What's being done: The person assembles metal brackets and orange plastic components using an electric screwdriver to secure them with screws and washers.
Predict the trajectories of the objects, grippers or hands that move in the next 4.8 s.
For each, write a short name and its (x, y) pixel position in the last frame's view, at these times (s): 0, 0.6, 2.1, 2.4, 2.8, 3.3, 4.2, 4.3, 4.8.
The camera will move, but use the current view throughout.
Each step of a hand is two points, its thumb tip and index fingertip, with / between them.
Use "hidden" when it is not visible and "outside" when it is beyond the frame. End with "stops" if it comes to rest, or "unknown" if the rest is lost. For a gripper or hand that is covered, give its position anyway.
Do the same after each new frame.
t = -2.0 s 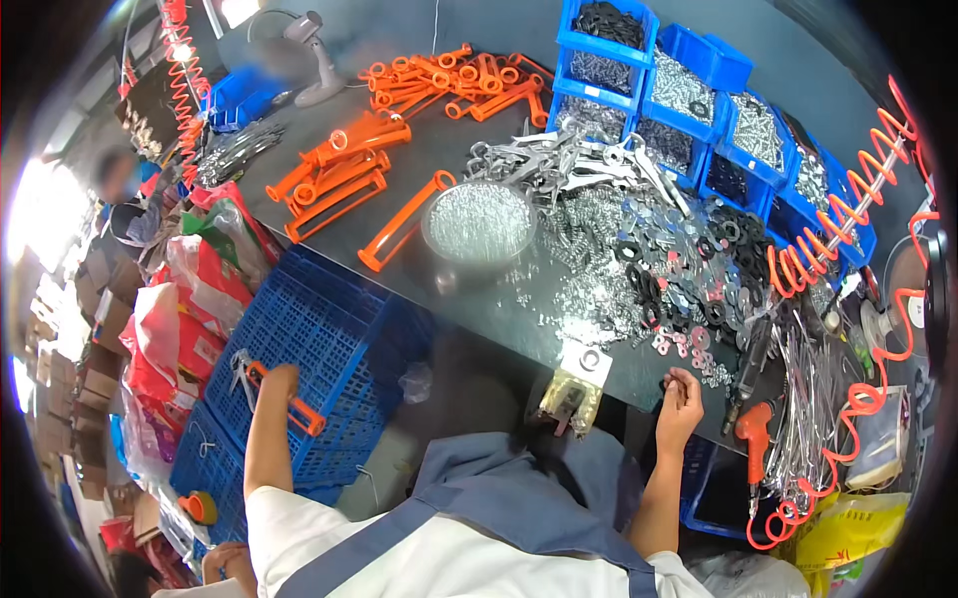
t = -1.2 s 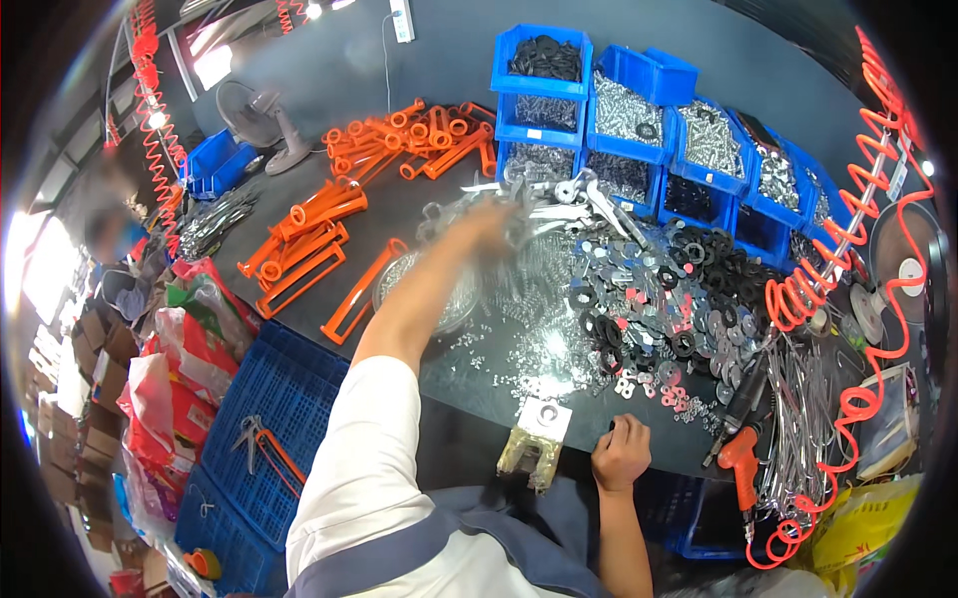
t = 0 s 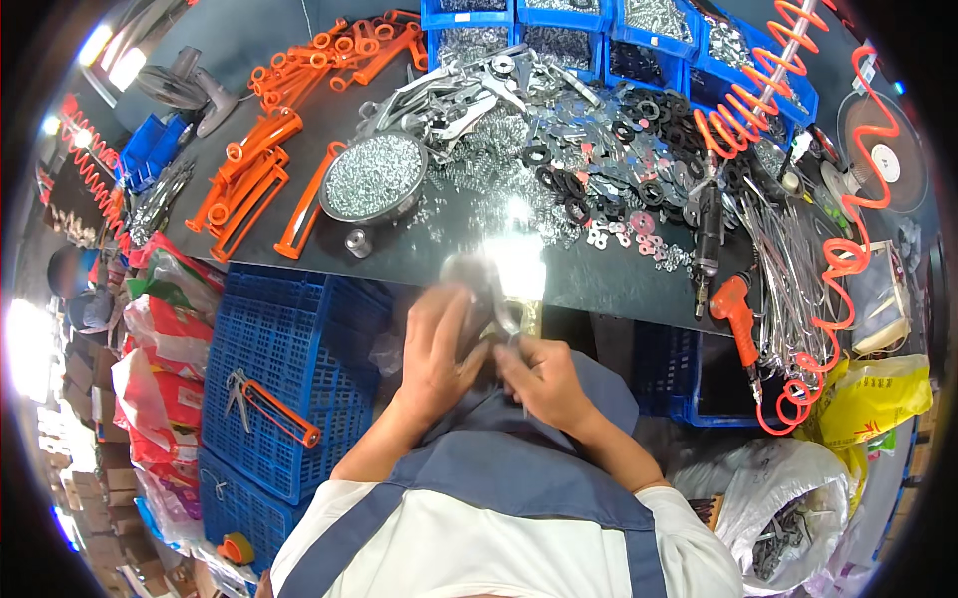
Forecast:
silver metal trigger handle: (488, 296) (478, 354) (501, 371) (490, 371) (448, 350) (458, 358) (475, 373) stops
left hand: (475, 330)/(461, 290) (468, 342)/(461, 289) (502, 324)/(498, 301) (498, 328)/(495, 303) (444, 314)/(444, 306) (448, 315)/(450, 305) (471, 325)/(471, 316) (477, 331)/(477, 322) (475, 329)/(475, 324)
right hand: (499, 351)/(504, 370) (581, 248)/(579, 241) (520, 329)/(536, 309) (511, 328)/(516, 317) (606, 240)/(608, 228) (611, 183)/(616, 187) (484, 348)/(474, 330) (492, 349)/(482, 336) (495, 354)/(483, 339)

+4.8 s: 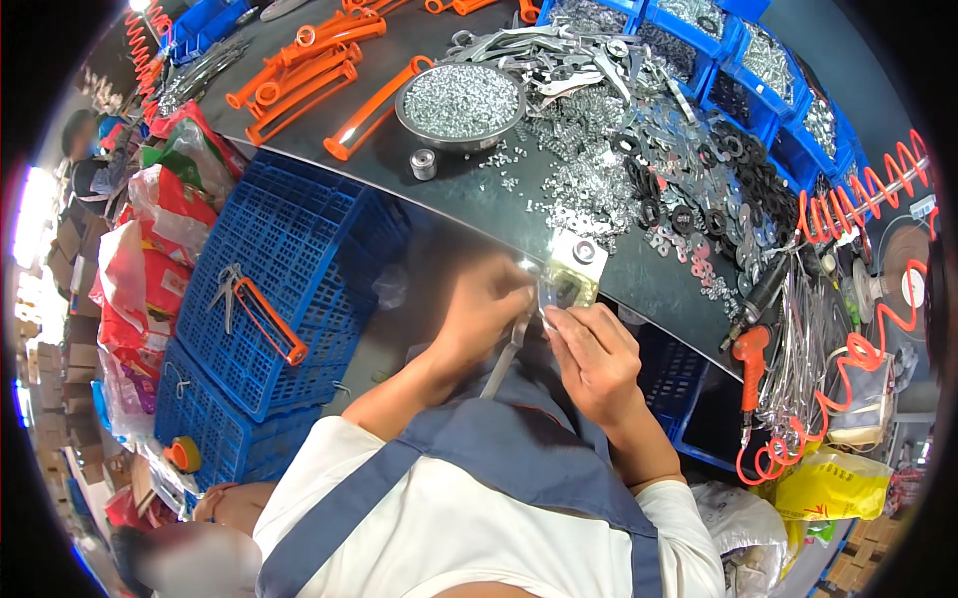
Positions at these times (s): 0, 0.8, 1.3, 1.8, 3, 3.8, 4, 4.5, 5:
silver metal trigger handle: (513, 341) (429, 274) (462, 286) (512, 316) (498, 294) (472, 262) (486, 262) (524, 264) (539, 285)
thin steel plunger rod: hidden hidden (755, 413) (612, 323) (579, 375) (589, 354) (594, 357) (592, 351) (588, 363)
small metal locking tab: hidden hidden hidden hidden hidden (692, 273) (691, 278) (674, 266) (615, 295)
left hand: (530, 293)/(531, 287) (434, 242)/(450, 212) (476, 257)/(492, 227) (533, 273)/(532, 222) (439, 320)/(460, 276) (540, 302)/(559, 251) (550, 294)/(574, 240) (575, 279)/(589, 253) (585, 303)/(593, 271)
right hand: (557, 326)/(557, 307) (759, 338)/(765, 336) (749, 408)/(745, 419) (639, 384)/(634, 354) (552, 313)/(557, 295) (675, 283)/(681, 281) (688, 289)/(694, 276) (679, 281)/(686, 276) (631, 313)/(630, 297)

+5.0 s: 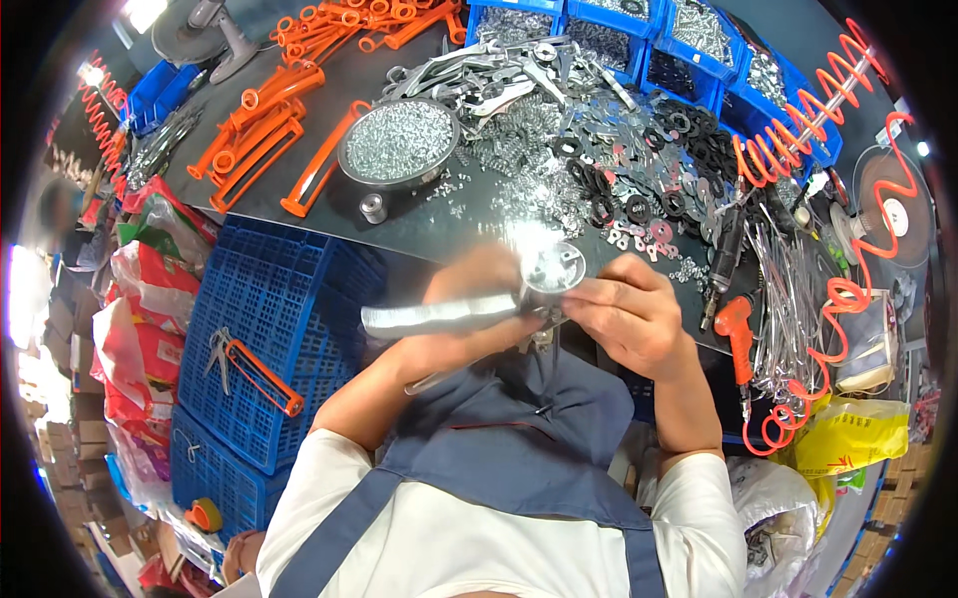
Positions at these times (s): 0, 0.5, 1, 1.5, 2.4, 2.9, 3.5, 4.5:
silver metal trigger handle: (482, 308) (477, 364) (464, 353) (446, 363) (503, 342) (489, 350) (439, 397) (502, 352)
thin steel plunger rod: (543, 374) (546, 393) (533, 385) (522, 387) (542, 384) (542, 381) (570, 409) hidden
left hand: (531, 316)/(531, 284) (519, 368)/(524, 354) (507, 362)/(512, 347) (490, 359)/(487, 350) (539, 344)/(539, 325) (533, 332)/(556, 286) (508, 366)/(518, 350) (531, 342)/(532, 310)
right hand: (583, 315)/(576, 302) (524, 359)/(533, 345) (522, 354)/(519, 335) (506, 143)/(514, 141) (543, 261)/(544, 243) (577, 320)/(540, 301) (539, 329)/(533, 315) (624, 216)/(621, 213)

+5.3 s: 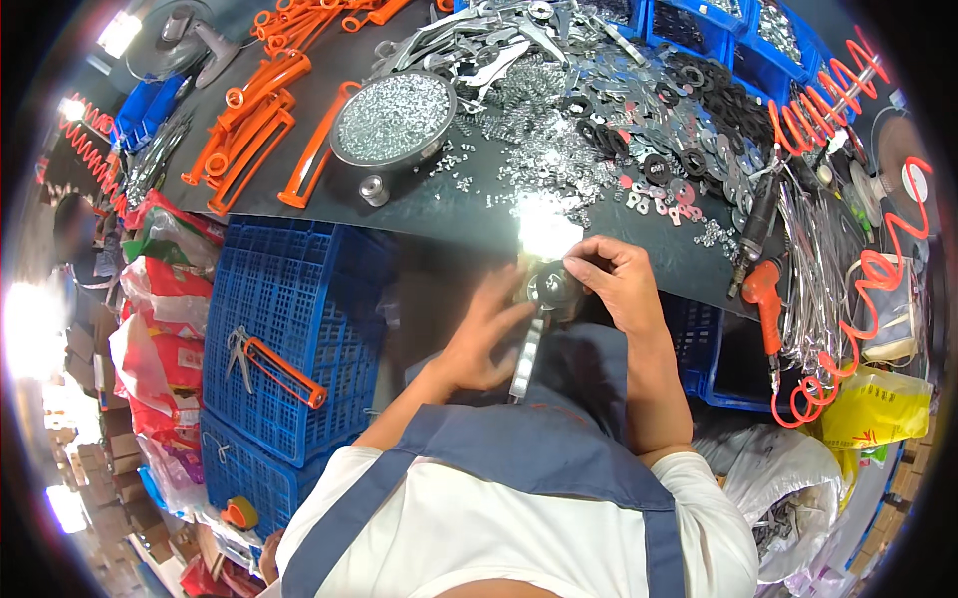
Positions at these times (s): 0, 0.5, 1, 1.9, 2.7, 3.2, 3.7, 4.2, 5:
orange caulking gun frame: (317, 145) (317, 145) (317, 145) (330, 144) (342, 176) (525, 216) (540, 217) (534, 236) (496, 210)
perforated silver metal disc: hidden hidden hidden hidden (699, 141) (608, 271) (562, 284) (553, 292) (546, 293)
left hand: (522, 340)/(537, 300) (533, 318)/(538, 302) (525, 326)/(553, 308) (323, 173)/(315, 177) (362, 263)/(353, 187) (544, 308)/(544, 248) (545, 313)/(541, 265) (546, 328)/(549, 277) (398, 179)/(392, 157)
right hand: (567, 262)/(567, 259) (559, 280)/(567, 271) (673, 167)/(674, 164) (690, 159)/(690, 141) (699, 145)/(699, 140) (622, 282)/(617, 261) (564, 314)/(565, 304) (562, 329)/(558, 315) (753, 304)/(770, 276)

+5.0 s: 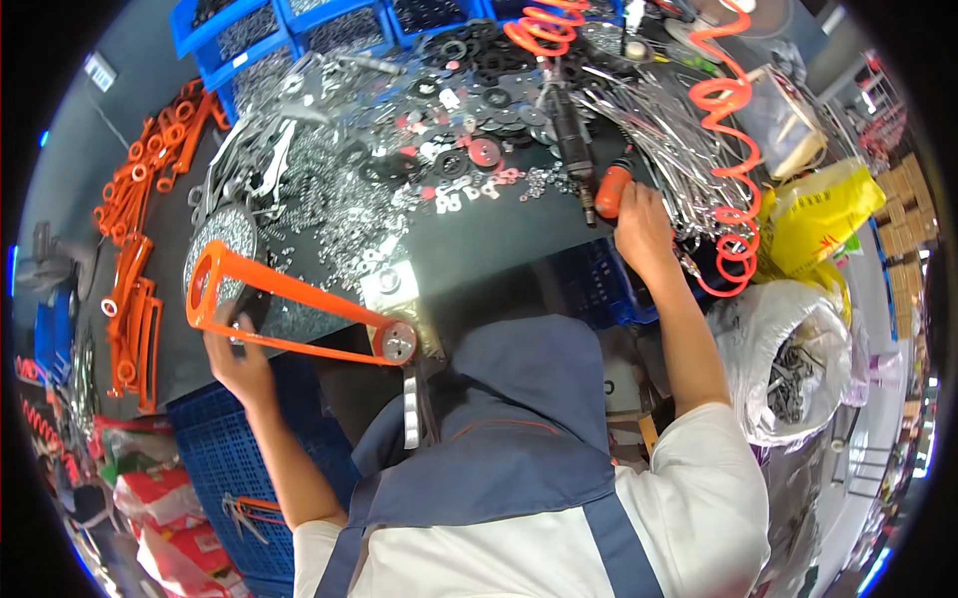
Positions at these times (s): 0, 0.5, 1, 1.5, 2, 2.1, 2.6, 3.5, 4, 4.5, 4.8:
orange caulking gun frame: (292, 311) (292, 311) (292, 311) (292, 311) (292, 311) (292, 311) (292, 311) (362, 284) (368, 307) (370, 295) (360, 289)
orange power screwdriver: (614, 191) (639, 189) (640, 246) (521, 319) (486, 336) (490, 338) (540, 318) (455, 294) (425, 282) (414, 316) (399, 313)
left hand: (247, 317)/(233, 302) (236, 281)/(228, 267) (187, 263)/(198, 256) (331, 383)/(347, 382) (347, 395)/(376, 397) (353, 391)/(380, 395) (372, 387)/(387, 378) (421, 360)/(425, 344) (419, 365)/(422, 343) (425, 364)/(426, 352) (425, 362)/(423, 354)
right hand: (622, 217)/(623, 181) (643, 208)/(635, 187) (622, 300)/(620, 276) (526, 381)/(483, 332) (482, 394)/(454, 357) (485, 396)/(456, 360) (525, 379)/(490, 332) (480, 323)/(459, 307) (429, 321)/(438, 309) (430, 337)/(437, 323) (423, 344)/(431, 323)

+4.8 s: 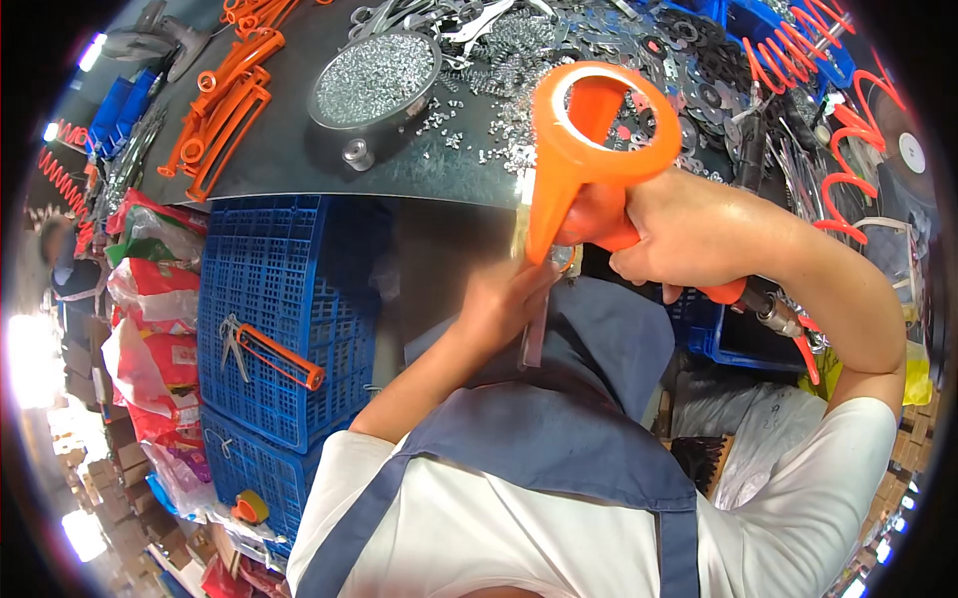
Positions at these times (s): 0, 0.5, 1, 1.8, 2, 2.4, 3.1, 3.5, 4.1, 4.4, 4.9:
orange caulking gun frame: (576, 172) (600, 166) (578, 167) (588, 160) (588, 160) (588, 160) (588, 160) (600, 167) (593, 150) stops
orange power screwdriver: (602, 218) (618, 213) (704, 230) (677, 304) (671, 307) (665, 320) (707, 301) (660, 243) (633, 208) (625, 220) (631, 226)
left hand: (549, 279)/(553, 271) (550, 278)/(553, 271) (525, 283)/(530, 272) (492, 280)/(511, 277) (488, 283)/(499, 287) (487, 284)/(499, 295) (511, 283)/(517, 278) (569, 274)/(553, 219) (569, 264)/(551, 219) (569, 264)/(553, 221) (574, 262)/(557, 207)
right hand: (624, 260)/(626, 246) (632, 246)/(640, 242) (698, 300)/(683, 245) (645, 359)/(630, 313) (638, 358)/(626, 315) (631, 368)/(617, 327) (669, 349)/(664, 276) (655, 299)/(637, 240) (646, 277)/(625, 227) (644, 280)/(618, 237) (651, 284)/(628, 228)

